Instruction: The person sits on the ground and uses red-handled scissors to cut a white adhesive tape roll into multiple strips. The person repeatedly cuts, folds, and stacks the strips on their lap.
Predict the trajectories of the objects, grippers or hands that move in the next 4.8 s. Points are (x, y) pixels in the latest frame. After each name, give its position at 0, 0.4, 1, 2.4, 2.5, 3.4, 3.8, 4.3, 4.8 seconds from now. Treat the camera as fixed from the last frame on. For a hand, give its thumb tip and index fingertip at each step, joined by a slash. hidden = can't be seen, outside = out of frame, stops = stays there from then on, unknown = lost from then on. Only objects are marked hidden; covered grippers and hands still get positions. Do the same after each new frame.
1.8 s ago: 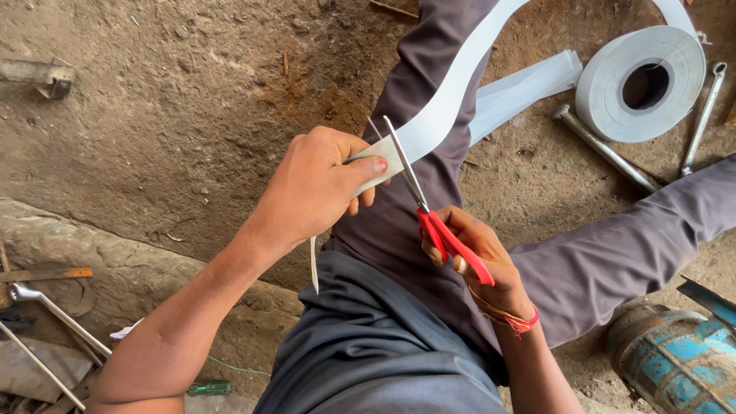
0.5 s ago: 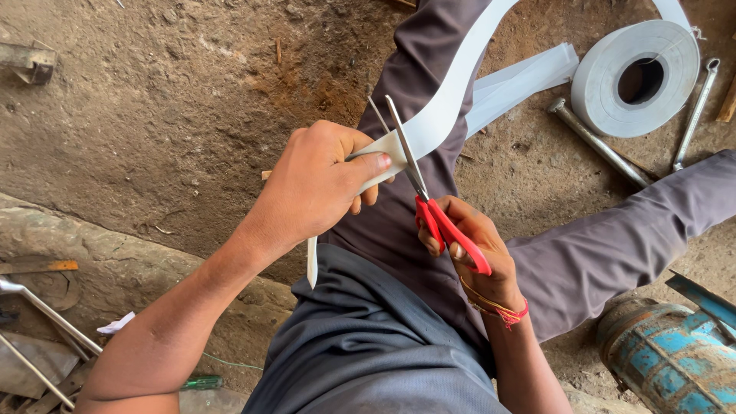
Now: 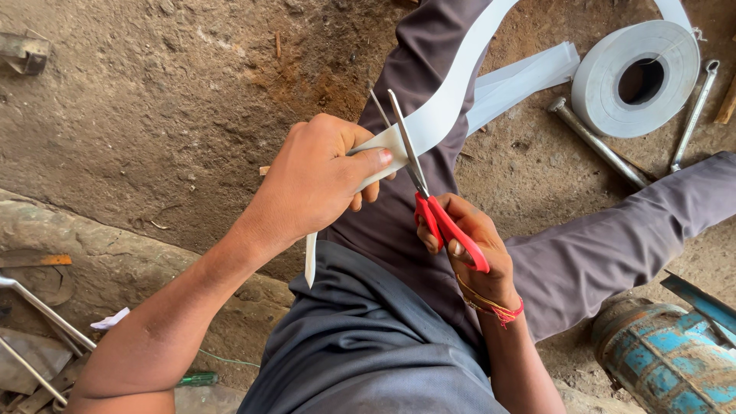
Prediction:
red-handled scissors: (425, 200) (424, 198) (424, 198) (423, 196) (423, 195) (422, 195) (421, 194) (563, 156) (659, 179)
yellowish tape strip: (368, 161) (365, 161) (363, 162) (361, 151) (359, 151) (355, 149) (353, 149) (432, 205) (555, 91)
loose length of the white tape roll: (462, 64) (461, 64) (461, 65) (448, 69) (447, 68) (440, 68) (435, 59) (415, 55) (415, 55)
left hand: (387, 150)/(385, 176) (388, 151)/(384, 175) (385, 150)/(385, 176) (384, 150)/(381, 176) (383, 150)/(380, 176) (380, 152)/(375, 181) (379, 152)/(375, 180) (458, 163)/(462, 180) (560, 45)/(548, 40)
right hand: (454, 247)/(425, 219) (453, 246)/(421, 214) (453, 250)/(420, 217) (452, 241)/(426, 216) (450, 241)/(427, 216) (448, 238)/(427, 214) (443, 238)/(427, 215) (574, 215)/(536, 185) (659, 212)/(625, 195)

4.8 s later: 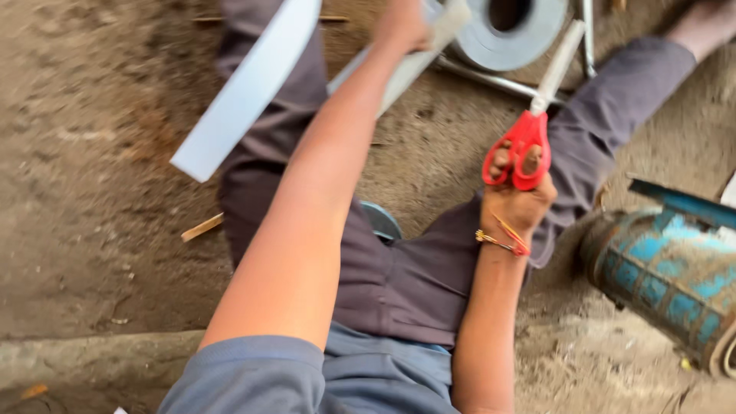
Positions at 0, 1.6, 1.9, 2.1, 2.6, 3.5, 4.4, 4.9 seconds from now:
red-handled scissors: (534, 117) (464, 125) (442, 145) (427, 114) stops
yellowish tape strip: (416, 63) hidden (382, 80) stops
white tape strip: hidden hidden (415, 72) (407, 120) (408, 129) (315, 74) (311, 65) (299, 65)
loose length of the white tape roll: (251, 86) (251, 86) (251, 86) (251, 86) (261, 61) (307, 36) (312, 23) (307, 22)
right hand: (545, 149)/(515, 141) (459, 146)/(460, 156) (440, 159)/(446, 164) (453, 131)/(447, 140) (387, 147)/(388, 131) (296, 73)/(318, 62) (283, 74)/(302, 55) (277, 74)/(297, 56)

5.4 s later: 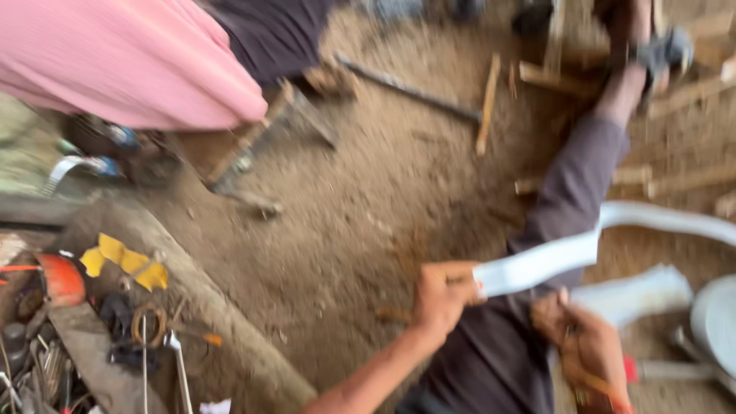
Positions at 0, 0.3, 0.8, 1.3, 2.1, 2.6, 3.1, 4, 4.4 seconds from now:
white tape strip: (535, 265) (533, 263) (544, 266) (529, 265) (537, 269) (540, 268) (536, 269) (549, 278) (537, 304)
loose length of the white tape roll: (655, 219) (665, 212) (672, 218) (680, 211) (698, 209) (699, 206) (683, 208) (695, 206) (681, 220)
left hand: (479, 284)/(483, 269) (487, 285)/(489, 272) (490, 291)/(493, 276) (488, 290)/(486, 275) (510, 291)/(505, 294) (516, 291)/(512, 296) (512, 295)/(512, 301) (522, 297)/(522, 308) (500, 322)/(504, 339)
right hand: (568, 309)/(547, 301) (530, 279)/(512, 275) (521, 257)/(510, 252) (508, 258)/(500, 250) (517, 267)/(512, 263) (518, 273)/(516, 269) (515, 279)/(518, 270) (544, 281)/(530, 276) (531, 304)/(520, 302)

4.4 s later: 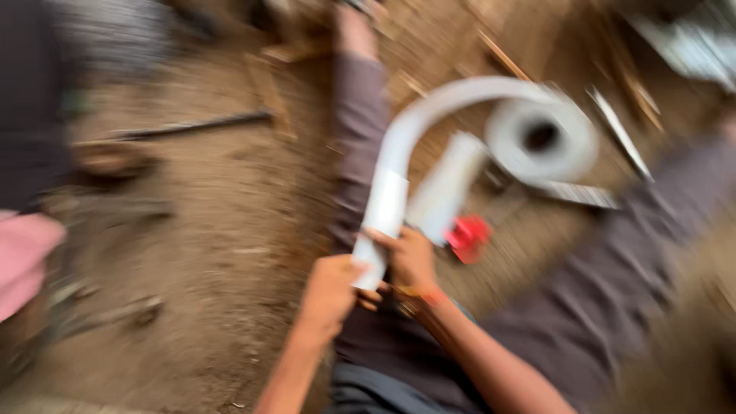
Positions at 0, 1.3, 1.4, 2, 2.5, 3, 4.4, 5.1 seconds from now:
white tape strip: (381, 230) (372, 249) (371, 250) (371, 246) (380, 247) (383, 250) (390, 247) (387, 245)
loose length of the white tape roll: (431, 106) (426, 139) (426, 141) (438, 125) (438, 132) (452, 130) (466, 127) (457, 131)
left hand: (364, 263)/(375, 273) (343, 305)/(350, 318) (342, 306)/(351, 319) (334, 296)/(342, 304) (339, 301)/(347, 305) (366, 239)/(341, 242) (419, 206)/(400, 200) (408, 217)/(406, 214)
right hand: (375, 233)/(370, 237) (390, 196)/(388, 200) (391, 196)/(388, 198) (398, 203)/(401, 205) (409, 201)/(412, 201) (411, 205)/(411, 202) (426, 194)/(425, 194) (425, 201)/(431, 203)

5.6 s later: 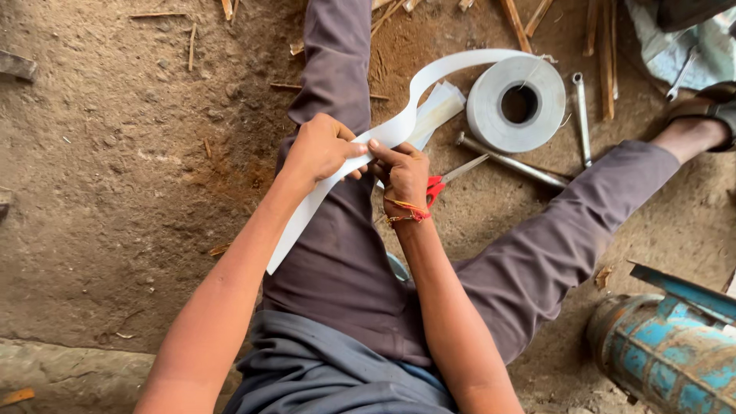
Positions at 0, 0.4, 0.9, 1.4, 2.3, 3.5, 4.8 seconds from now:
red-handled scissors: (440, 182) (440, 182) (455, 177) (459, 186) (395, 215) (393, 190) (389, 187)
white tape strip: (325, 186) (320, 181) (326, 171) (315, 193) (295, 173) (313, 191) (311, 192)
loose length of the white tape roll: (437, 70) (421, 87) (424, 96) (445, 86) (427, 95) (426, 110) (418, 111)
left hand: (366, 147)/(361, 154) (357, 151)/(356, 150) (354, 149)/(354, 148) (351, 158)/(351, 162) (337, 145)/(336, 147) (357, 160)/(356, 165) (356, 157)/(355, 164)
right hand: (376, 141)/(377, 143) (396, 155)/(393, 150) (431, 185)/(445, 195) (434, 188)/(448, 201) (403, 248)/(390, 245) (411, 227)/(385, 222) (410, 226)/(387, 224)

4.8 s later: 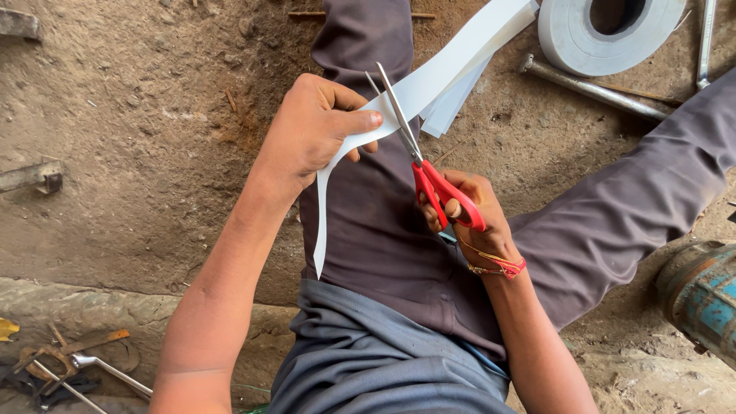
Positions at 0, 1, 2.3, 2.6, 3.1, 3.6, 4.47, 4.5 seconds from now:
loose length of the white tape roll: (462, 48) (455, 51) (447, 52) (446, 52) (445, 52) (440, 53) stops

